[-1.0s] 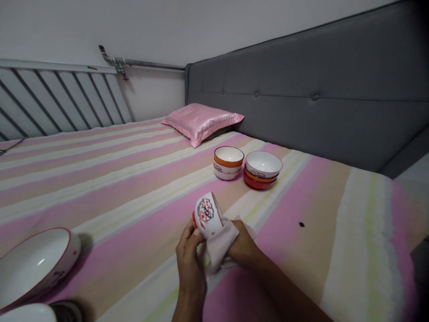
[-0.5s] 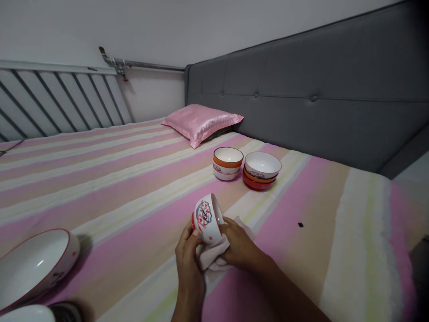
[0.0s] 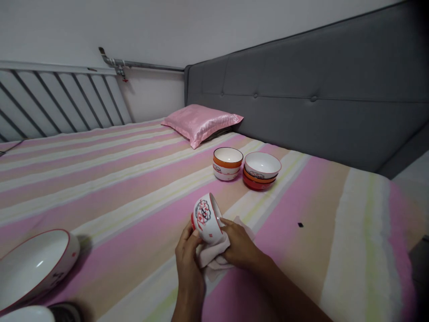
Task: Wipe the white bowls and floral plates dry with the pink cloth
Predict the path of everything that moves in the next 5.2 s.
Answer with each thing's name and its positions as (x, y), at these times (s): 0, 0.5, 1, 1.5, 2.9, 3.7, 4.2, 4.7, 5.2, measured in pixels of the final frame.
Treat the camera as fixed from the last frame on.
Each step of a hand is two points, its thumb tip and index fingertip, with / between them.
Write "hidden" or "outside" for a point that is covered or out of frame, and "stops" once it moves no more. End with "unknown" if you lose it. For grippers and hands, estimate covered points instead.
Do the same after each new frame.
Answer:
white floral bowl with red rim and foot: (207, 218) (207, 216) (207, 219) (201, 219) (213, 225) (222, 232) (215, 227) (216, 220) (215, 228)
pale pink cloth: (214, 254) (223, 244) (215, 253) (215, 253) hidden (239, 225) (236, 226) (212, 250) (227, 233)
left hand: (199, 228)/(196, 214) (198, 229)/(197, 214) (203, 227)/(198, 215) (204, 228)/(195, 225) (224, 238)/(197, 215) (224, 251)/(215, 216) (224, 242)/(205, 213) (214, 234)/(209, 218) (222, 241)/(214, 217)
right hand: (216, 248)/(207, 241) (216, 242)/(208, 239) (217, 247)/(204, 238) (216, 253)/(199, 247) unknown

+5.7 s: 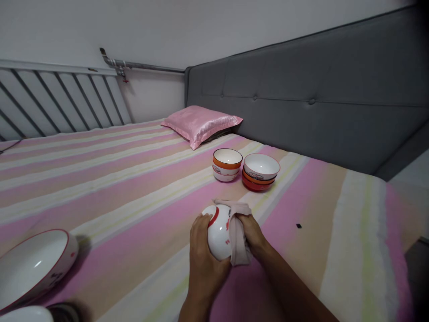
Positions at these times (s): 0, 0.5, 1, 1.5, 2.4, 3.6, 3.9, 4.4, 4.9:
white floral bowl with red rim and foot: (219, 232) (212, 226) (219, 226) (219, 215) (201, 221) (216, 227) (209, 226) (208, 219) (220, 222)
pale pink cloth: (238, 233) (238, 233) (236, 252) (234, 247) (232, 235) (237, 237) (230, 243) (216, 251) (216, 252)
left hand: (226, 245)/(211, 215) (212, 237)/(196, 209) (214, 238)/(203, 211) (223, 232)/(215, 236) (198, 223)/(196, 207) (242, 258)/(250, 256) (219, 236)/(213, 214) (192, 224)/(202, 207) (195, 229)/(213, 218)
right hand: (232, 210)/(222, 201) (228, 225)/(221, 199) (231, 225)/(222, 202) (234, 220)/(225, 204) (219, 229)/(214, 206) (226, 224)/(219, 205) (221, 230)/(215, 206) (210, 248)/(197, 225) (212, 244)/(201, 223)

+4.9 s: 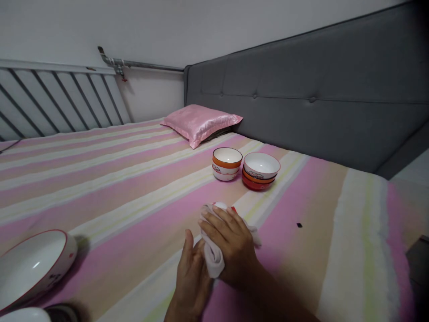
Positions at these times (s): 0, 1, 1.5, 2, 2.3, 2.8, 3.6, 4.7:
white floral bowl with red rim and foot: (219, 222) (217, 218) (201, 223) (199, 231) (197, 238) (198, 232) (202, 244) (204, 231)
pale pink cloth: (214, 252) (212, 250) (214, 254) (209, 262) (222, 245) (238, 222) (216, 246) (234, 228)
left hand: (193, 229)/(212, 218) (189, 229)/(212, 217) (177, 227)/(193, 223) (174, 233)/(184, 228) (174, 234)/(183, 228) (176, 231)/(178, 229) (188, 232)/(194, 232) (173, 235)/(187, 225)
right hand: (211, 245)/(200, 223) (210, 245)/(197, 225) (194, 256)/(180, 248) (208, 264)/(195, 261) (221, 244)/(215, 228) (243, 207)/(233, 206) (211, 256)/(193, 233) (230, 213)/(220, 199)

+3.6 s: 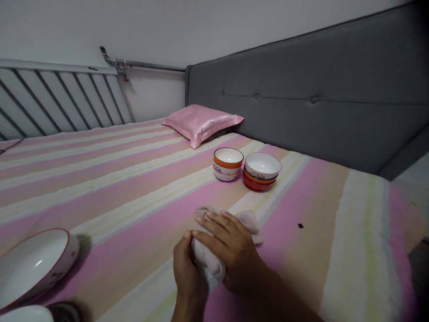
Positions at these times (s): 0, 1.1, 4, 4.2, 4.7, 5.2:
white floral bowl with red rim and foot: (203, 244) (206, 231) (233, 228) (231, 229) (231, 229) (235, 222)
pale pink cloth: (218, 246) (236, 228) (214, 228) (213, 230) (212, 231) (215, 225)
left hand: (189, 232)/(195, 232) (174, 235)/(188, 225) (256, 257)/(255, 244) (254, 259)/(251, 253) (245, 255)/(250, 254) (238, 252)/(244, 265)
right hand: (212, 256)/(194, 233) (232, 213)/(221, 199) (238, 206)/(224, 220) (234, 205)/(218, 219) (233, 207)/(222, 221) (233, 209)/(222, 215)

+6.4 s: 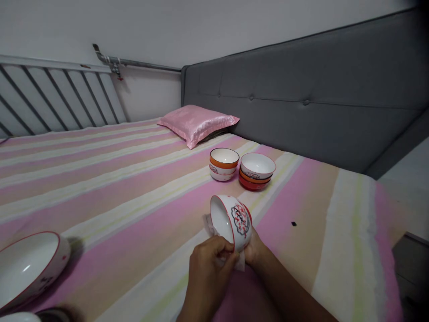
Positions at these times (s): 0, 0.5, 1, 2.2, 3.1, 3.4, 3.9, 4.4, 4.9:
left hand: (232, 254)/(235, 260) (231, 258)/(235, 248) (236, 251)/(242, 251) (237, 252)/(236, 240) (234, 254)/(239, 258) (225, 256)/(235, 258) (238, 252)/(236, 240) (237, 246)/(238, 247) (232, 251)/(233, 255)

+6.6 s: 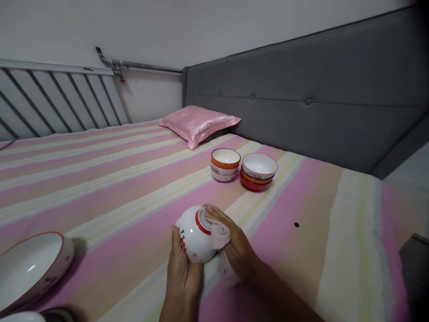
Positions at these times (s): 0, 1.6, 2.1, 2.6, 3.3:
white floral bowl with red rim and foot: (198, 233) (201, 234) (204, 232) (209, 234) (199, 234)
left hand: (179, 224)/(191, 214) (189, 223)/(195, 215) (202, 223)/(206, 218) (207, 225)/(213, 227) (186, 224)/(192, 217)
right hand: (219, 235)/(207, 212) (225, 233)/(216, 214) (213, 242)/(201, 220) (226, 219)/(221, 203) (212, 237)/(216, 205)

